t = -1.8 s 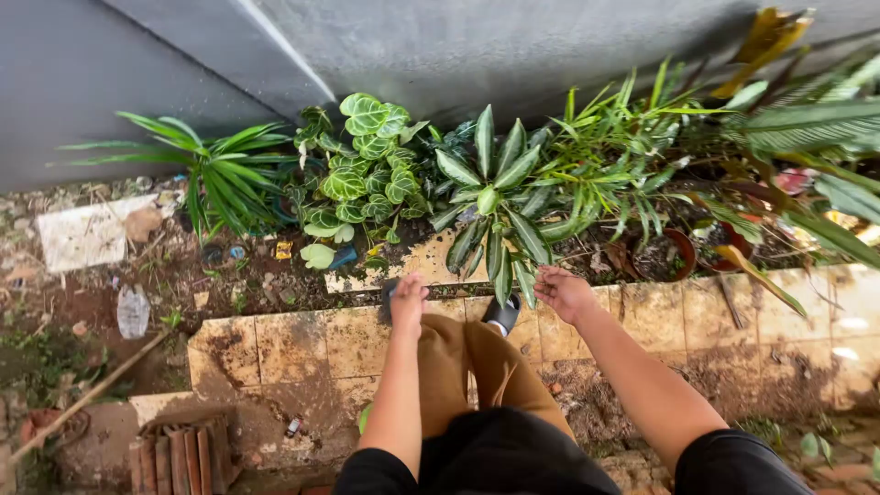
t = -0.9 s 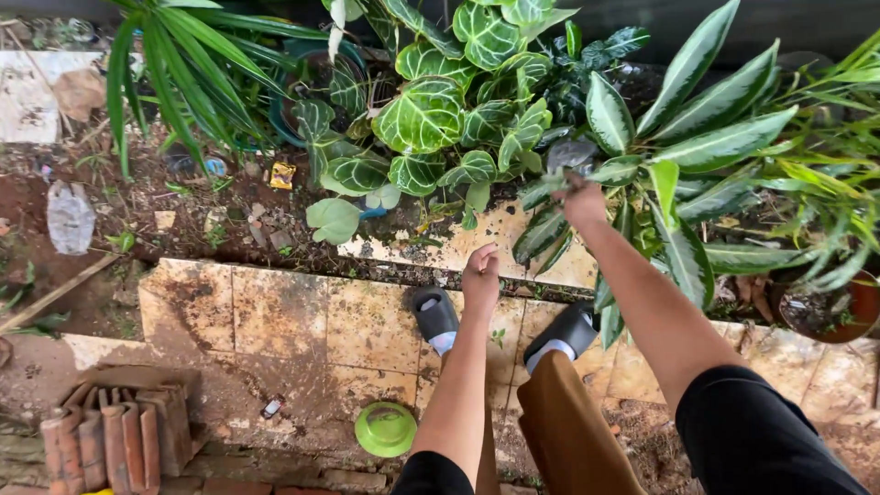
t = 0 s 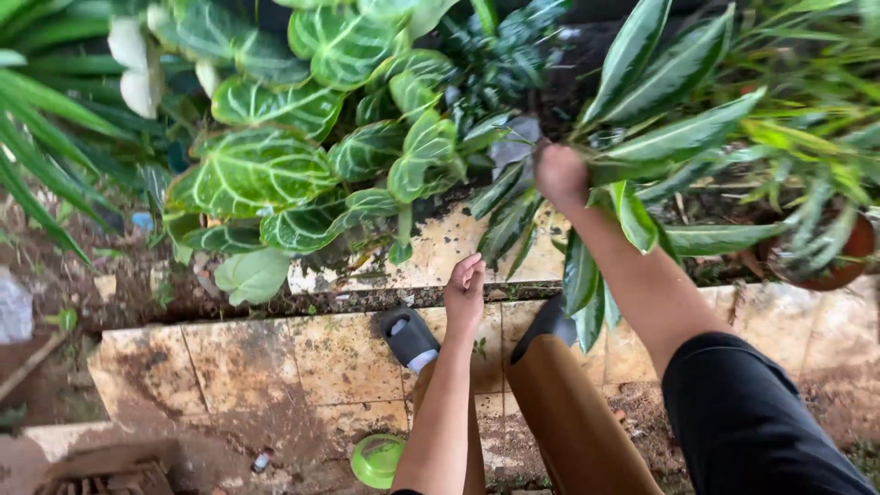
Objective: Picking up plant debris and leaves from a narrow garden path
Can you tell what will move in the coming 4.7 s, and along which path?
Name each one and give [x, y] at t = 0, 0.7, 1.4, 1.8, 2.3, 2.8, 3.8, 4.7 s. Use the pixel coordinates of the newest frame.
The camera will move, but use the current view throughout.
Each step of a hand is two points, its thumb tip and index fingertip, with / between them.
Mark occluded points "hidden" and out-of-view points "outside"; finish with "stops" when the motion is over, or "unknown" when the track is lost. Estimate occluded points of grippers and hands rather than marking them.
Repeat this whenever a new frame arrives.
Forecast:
bunch of leaves and plant debris: hidden [771, 139] [683, 163] [705, 94] [703, 138] outside outside hidden
left hand: [480, 270]/[479, 256] [595, 306]/[593, 284] [688, 270]/[683, 248] [675, 223]/[669, 205] [661, 246]/[655, 226] [832, 340]/[834, 313] outside outside
right hand: [548, 156]/[550, 162] [766, 216]/[761, 232] [698, 202]/[694, 209] [702, 140]/[726, 86] [687, 148]/[684, 157] outside outside [850, 135]/[837, 134]

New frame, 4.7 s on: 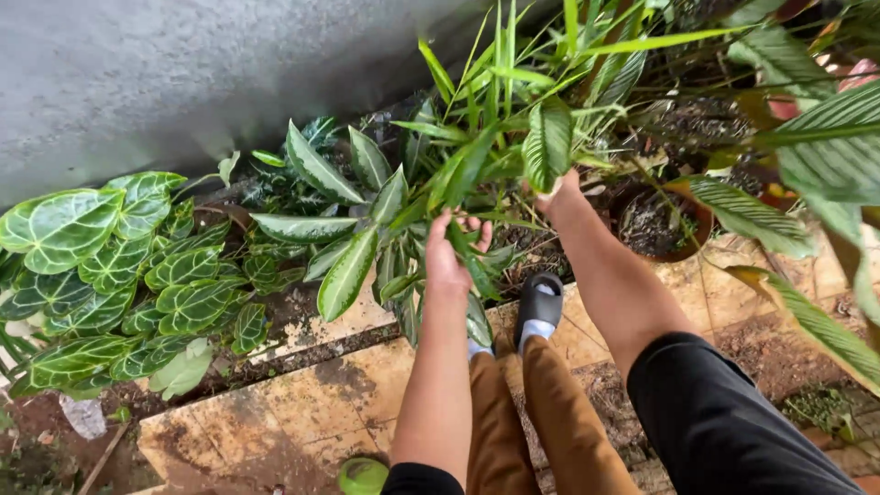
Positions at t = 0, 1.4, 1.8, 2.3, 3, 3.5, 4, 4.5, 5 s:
bunch of leaves and plant debris: hidden [745, 360] [812, 395] outside outside outside outside outside outside
left hand: [452, 210]/[460, 206] [553, 396]/[547, 369] [800, 469]/[779, 431] outside outside outside outside outside outside
right hand: [540, 161]/[534, 162] [708, 372]/[720, 375] [813, 429]/[801, 425] outside outside outside outside outside outside

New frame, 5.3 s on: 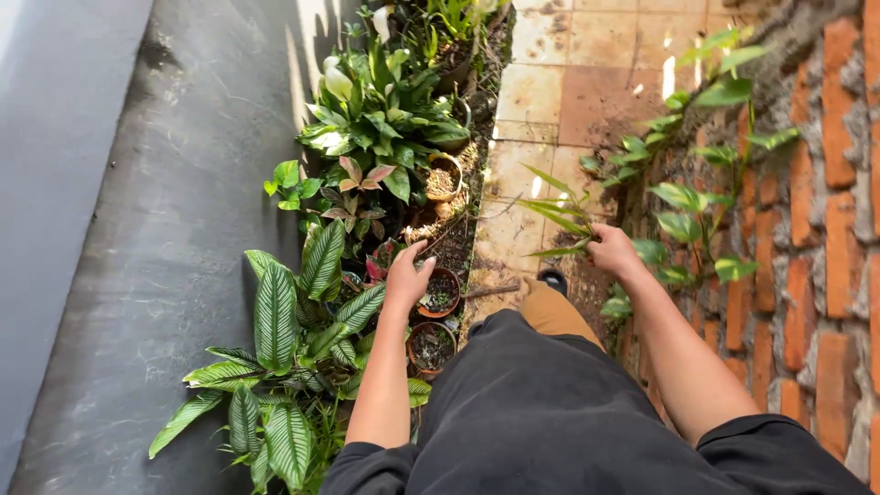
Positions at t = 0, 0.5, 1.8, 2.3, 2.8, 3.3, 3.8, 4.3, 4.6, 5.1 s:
bunch of leaves and plant debris: [567, 217] [520, 113] [479, 233] [437, 238] [462, 255] [462, 256] [462, 268] [465, 268] [454, 238] [447, 244]
left hand: [433, 259]/[426, 242] [426, 218]/[413, 212] [464, 241]/[459, 242] [446, 248]/[442, 245] [439, 261]/[434, 260] [447, 270]/[442, 268] [463, 311]/[457, 311] [452, 295]/[444, 293] [456, 297]/[457, 297] [445, 274]/[442, 270]
right hand: [593, 245]/[581, 239] [552, 129]/[540, 126] [489, 228]/[491, 229] [443, 230]/[435, 228] [473, 248]/[474, 250] [468, 259]/[469, 258] [472, 278]/[473, 275] [470, 283]/[475, 282] [458, 249]/[460, 251] [451, 259]/[454, 260]

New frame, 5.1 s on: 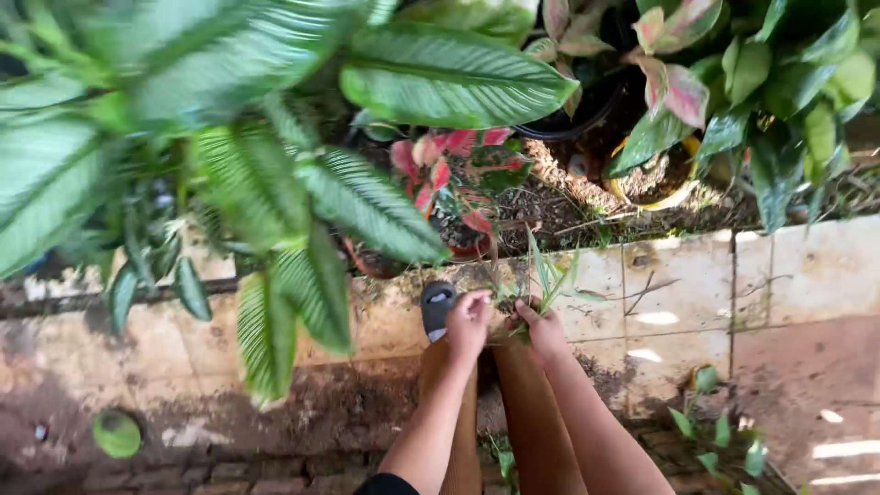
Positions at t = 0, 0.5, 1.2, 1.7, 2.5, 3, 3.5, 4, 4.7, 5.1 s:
bunch of leaves and plant debris: [543, 286] [495, 488] outside outside outside outside outside outside outside outside
left hand: [487, 299]/[492, 292] outside outside outside outside outside outside outside outside outside
right hand: [517, 302]/[516, 307] outside outside outside outside outside outside outside outside outside

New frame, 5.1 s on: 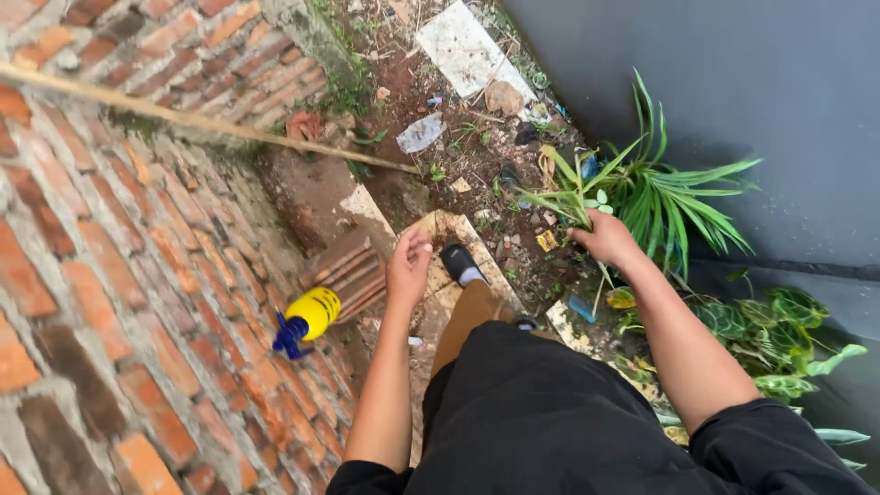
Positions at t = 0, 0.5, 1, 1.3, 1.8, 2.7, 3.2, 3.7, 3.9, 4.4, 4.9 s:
bunch of leaves and plant debris: [569, 193] [490, 133] [499, 145] [511, 164] [514, 163] [497, 195] [496, 182] [440, 178] [435, 177] [436, 173] [456, 154]
left hand: [428, 248]/[418, 227] [406, 165]/[399, 149] [422, 171]/[414, 163] [458, 176]/[451, 171] [476, 176]/[470, 174] [475, 186]/[472, 183] [470, 185]/[466, 182] [448, 186]/[438, 189] [442, 183]/[431, 183] [447, 185]/[436, 184] [455, 174]/[444, 172]
right hand: [568, 232]/[574, 222] [492, 162]/[501, 158] [497, 168]/[501, 168] [516, 181]/[518, 178] [517, 178]/[518, 175] [494, 208]/[506, 210] [501, 193]/[506, 196] [457, 169]/[450, 169] [445, 167]/[437, 162] [447, 171]/[451, 174] [472, 151]/[475, 152]

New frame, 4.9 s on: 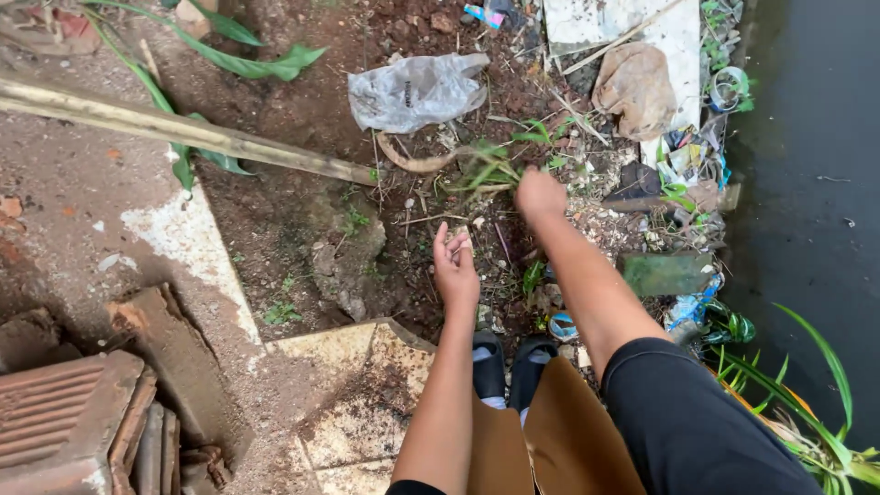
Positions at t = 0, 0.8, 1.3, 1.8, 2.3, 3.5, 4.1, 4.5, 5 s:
bunch of leaves and plant debris: [484, 170] [473, 168] [490, 203] [573, 191] outside hidden hidden outside [619, 66]
left hand: [464, 246]/[441, 225] [479, 247]/[454, 225] [469, 242]/[439, 222] [495, 278]/[458, 250] outside unknown
right hand: [524, 186]/[528, 187] [513, 193]/[511, 193] [530, 201]/[531, 198] [590, 243]/[591, 228] outside unknown

